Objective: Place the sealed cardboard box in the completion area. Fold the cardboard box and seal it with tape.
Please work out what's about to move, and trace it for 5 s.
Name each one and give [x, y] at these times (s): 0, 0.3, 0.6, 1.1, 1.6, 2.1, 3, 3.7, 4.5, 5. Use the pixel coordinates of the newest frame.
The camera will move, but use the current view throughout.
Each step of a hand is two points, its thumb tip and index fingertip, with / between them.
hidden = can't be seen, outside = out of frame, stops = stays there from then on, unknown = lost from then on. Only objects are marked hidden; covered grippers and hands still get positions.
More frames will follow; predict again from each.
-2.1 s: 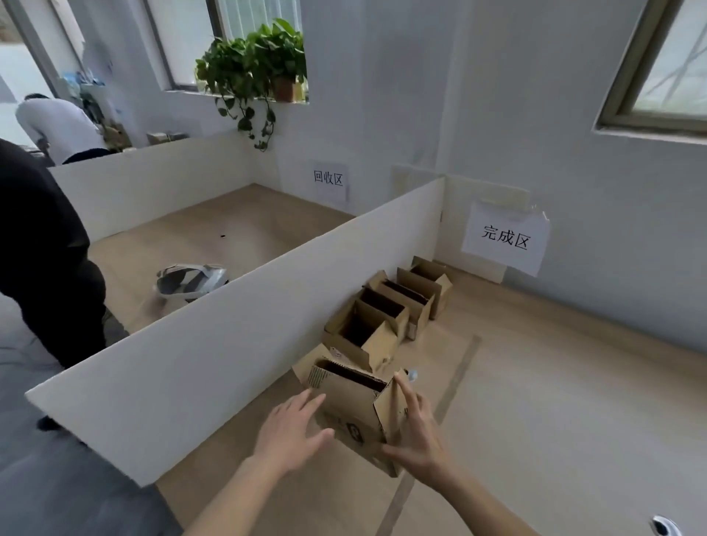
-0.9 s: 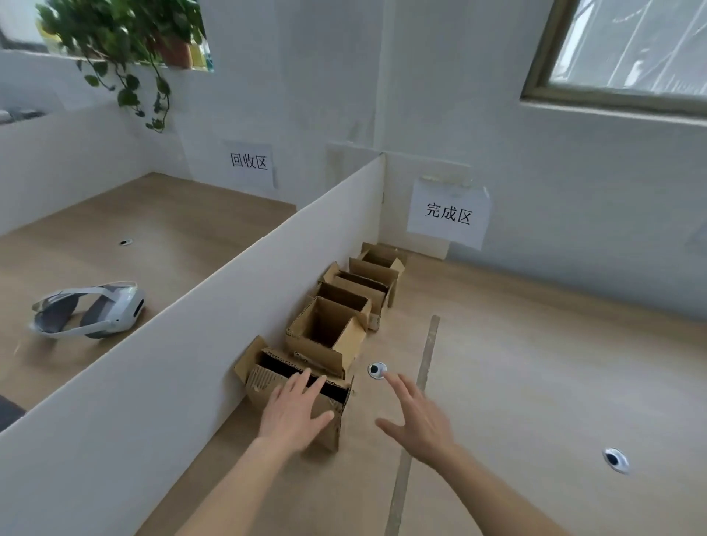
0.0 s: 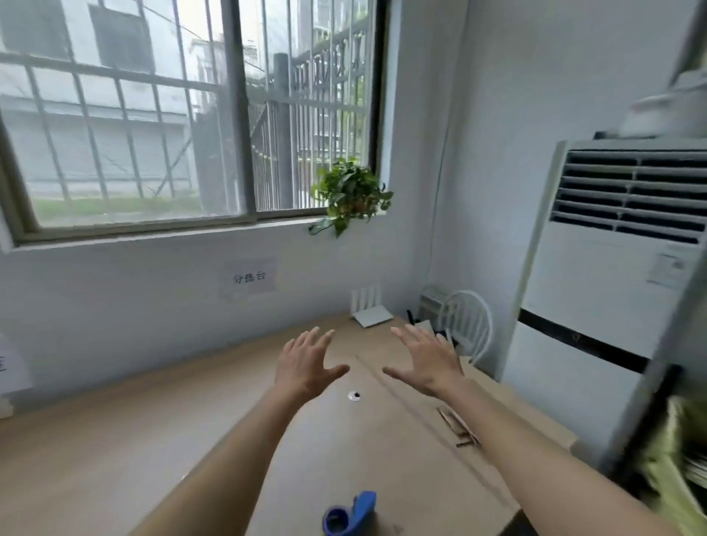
small cardboard box with white label: [460, 423] [460, 423] [460, 423] [460, 423] [476, 427] [473, 418] [417, 438] [420, 454] stops
left hand: [349, 363]/[331, 325] [448, 345]/[430, 316] [477, 326]/[462, 305] [474, 363]/[457, 349] [475, 411]/[453, 400] [475, 403]/[447, 393] [430, 441]/[413, 435] [413, 456]/[395, 449] [410, 454]/[387, 444] [413, 459]/[393, 451]
right hand: [383, 365]/[395, 324] [491, 355]/[501, 326] [519, 334]/[526, 312] [501, 367]/[503, 357] [487, 404]/[488, 389] [480, 396]/[482, 378] [442, 439]/[428, 415] [441, 442]/[442, 440] [438, 449]/[423, 433] [438, 450]/[422, 411]

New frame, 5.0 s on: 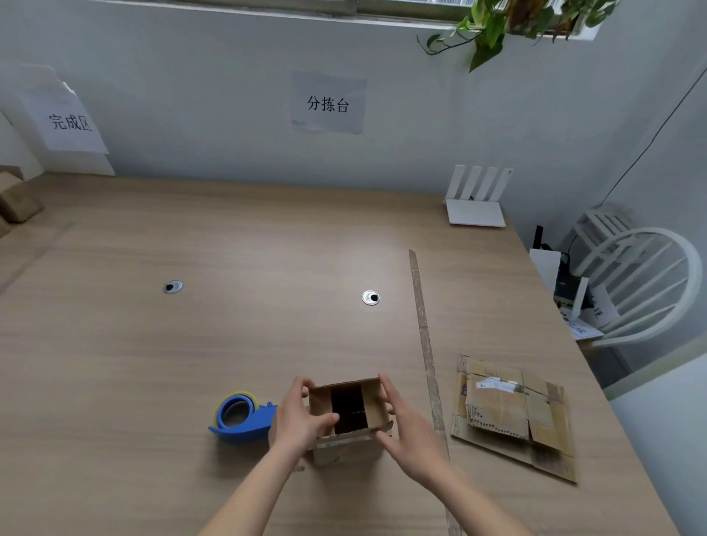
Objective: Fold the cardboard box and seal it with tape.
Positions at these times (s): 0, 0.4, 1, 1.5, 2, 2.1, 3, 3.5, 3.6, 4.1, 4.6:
small cardboard box with white label: [349, 418] [346, 418] [345, 420] [341, 419] [334, 412] [334, 413] [346, 420] [360, 417] stops
blue tape dispenser: [244, 418] [244, 418] [244, 418] [244, 418] [244, 418] [244, 418] [309, 407] [317, 407] stops
left hand: [337, 417]/[315, 391] [336, 420]/[314, 396] [331, 407]/[317, 396] [336, 426]/[322, 393] [323, 415]/[310, 380] [296, 420]/[278, 384] [327, 409]/[325, 374] [353, 399]/[344, 376] [357, 398]/[346, 374] [352, 400]/[344, 372] [350, 400]/[339, 377]
right hand: [373, 434]/[382, 372] [364, 428]/[368, 375] [365, 412]/[365, 386] [350, 414]/[350, 396] [342, 411]/[343, 388] [341, 413]/[343, 390] [344, 415]/[342, 395] [357, 390]/[344, 386] [358, 386]/[345, 386] [358, 379]/[344, 387] [358, 391]/[356, 396]

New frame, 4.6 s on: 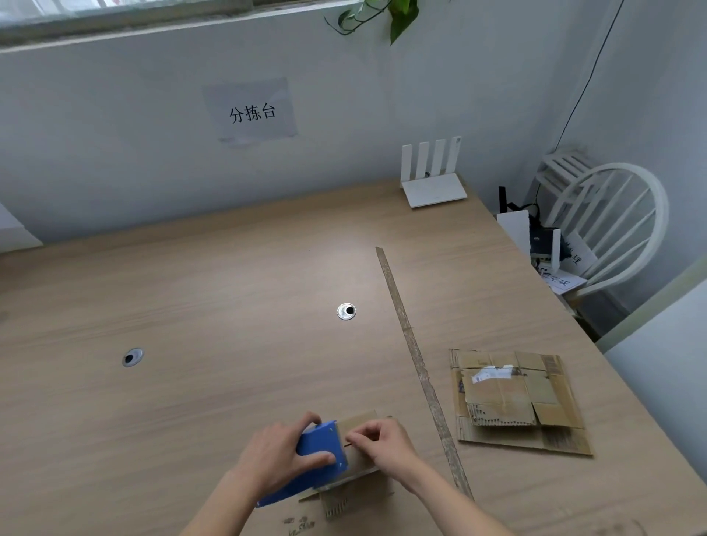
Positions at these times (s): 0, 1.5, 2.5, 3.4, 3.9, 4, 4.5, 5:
small cardboard box with white label: [353, 462] [353, 462] [353, 462] [368, 449] [367, 447] stops
blue tape dispenser: [309, 459] [350, 444] [349, 444] [294, 446] [296, 454] [286, 460] [256, 456] [254, 459]
left hand: [336, 457]/[322, 426] [379, 441]/[357, 416] [378, 442]/[354, 417] [326, 441]/[309, 418] [323, 449]/[305, 439] [324, 450]/[308, 440] [279, 458]/[270, 421] [340, 448]/[335, 415]
right hand: [347, 435]/[346, 440] [426, 436]/[422, 441] [414, 434]/[416, 435] [386, 424]/[411, 410] [384, 427]/[412, 412] [384, 426]/[411, 411] [383, 427]/[412, 409] [377, 421]/[396, 402]

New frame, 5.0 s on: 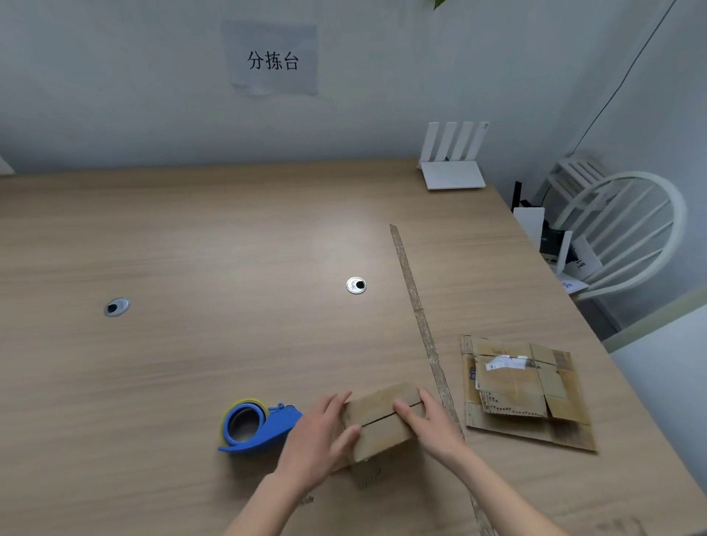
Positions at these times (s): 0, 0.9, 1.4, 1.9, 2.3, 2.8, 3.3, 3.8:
small cardboard box with white label: [382, 424] [359, 398] [360, 392] [355, 394] [360, 407] stops
blue tape dispenser: [260, 427] [260, 427] [261, 424] [292, 408] [260, 361] [257, 363] [285, 429] [293, 432]
left hand: [357, 422]/[351, 388] [365, 417]/[350, 378] [320, 416]/[290, 380] [307, 411]/[299, 380] [284, 378]/[281, 335] [269, 364]/[276, 325] [315, 409]/[300, 397] [321, 411]/[305, 401]
right hand: [395, 398]/[411, 381] [370, 407]/[362, 373] [371, 387]/[366, 358] [356, 381]/[349, 349] [311, 355]/[292, 349] [305, 345]/[294, 340] [401, 409]/[403, 410] [395, 405]/[396, 407]

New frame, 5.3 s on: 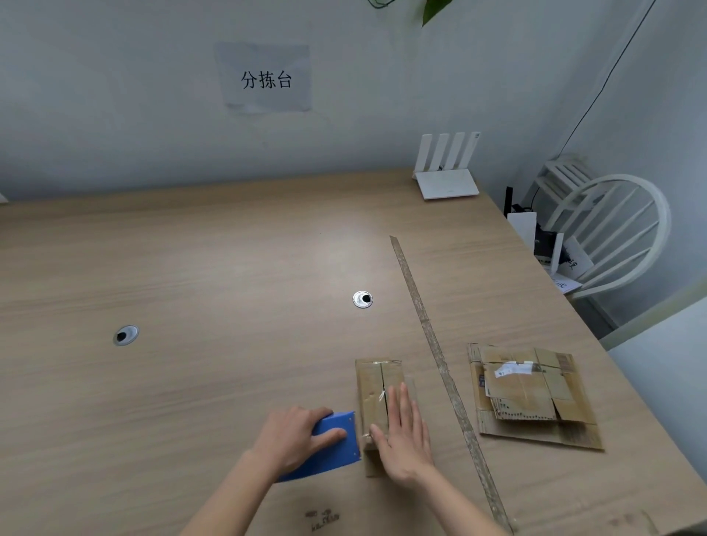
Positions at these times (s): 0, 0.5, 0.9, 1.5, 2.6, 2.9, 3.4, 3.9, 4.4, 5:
small cardboard box with white label: [382, 409] [382, 408] [383, 407] [376, 400] [380, 389] stops
blue tape dispenser: [323, 445] [323, 444] [313, 444] [289, 427] [279, 433] [279, 433] [287, 433] [303, 379] [315, 369] [336, 423]
left hand: [343, 429]/[329, 417] [344, 428]/[318, 431] [345, 427]/[324, 430] [316, 437]/[303, 404] [378, 419]/[374, 381] [343, 416]/[328, 381] [320, 437]/[293, 406] [326, 387]/[308, 357] [332, 360]/[323, 322] [354, 407]/[348, 386]
right hand: [374, 423]/[397, 385] [359, 431]/[395, 384] [362, 431]/[394, 384] [395, 438]/[395, 368] [391, 418]/[391, 376] [388, 417]/[389, 375] [387, 423]/[389, 376] [338, 361]/[326, 347] [362, 339]/[359, 344] [433, 403]/[431, 404]

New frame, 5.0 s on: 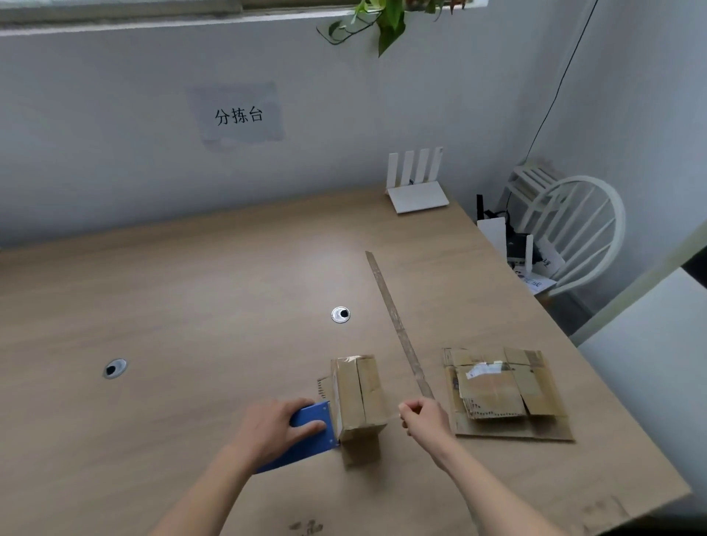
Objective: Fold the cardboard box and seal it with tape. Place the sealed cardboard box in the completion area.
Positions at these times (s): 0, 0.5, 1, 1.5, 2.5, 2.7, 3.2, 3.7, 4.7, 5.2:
small cardboard box with white label: [357, 400] [357, 400] [353, 400] [350, 401] [353, 396] [352, 398] [353, 396] [342, 297] outside outside
blue tape dispenser: [302, 435] [309, 430] [311, 427] [296, 431] [292, 421] [269, 422] [249, 424] [249, 424] hidden hidden
left hand: [322, 419]/[320, 400] [328, 417]/[320, 402] [332, 416]/[318, 400] [317, 419]/[304, 410] [319, 410]/[300, 410] [297, 417]/[283, 391] [322, 385]/[306, 371] [316, 290]/[326, 296] outside outside
right hand: [401, 409]/[400, 410] [397, 415]/[397, 418] [366, 393]/[389, 370] [337, 413]/[373, 376] [332, 423]/[378, 377] [330, 423]/[374, 377] [359, 380]/[380, 361] [349, 289]/[367, 282] outside outside

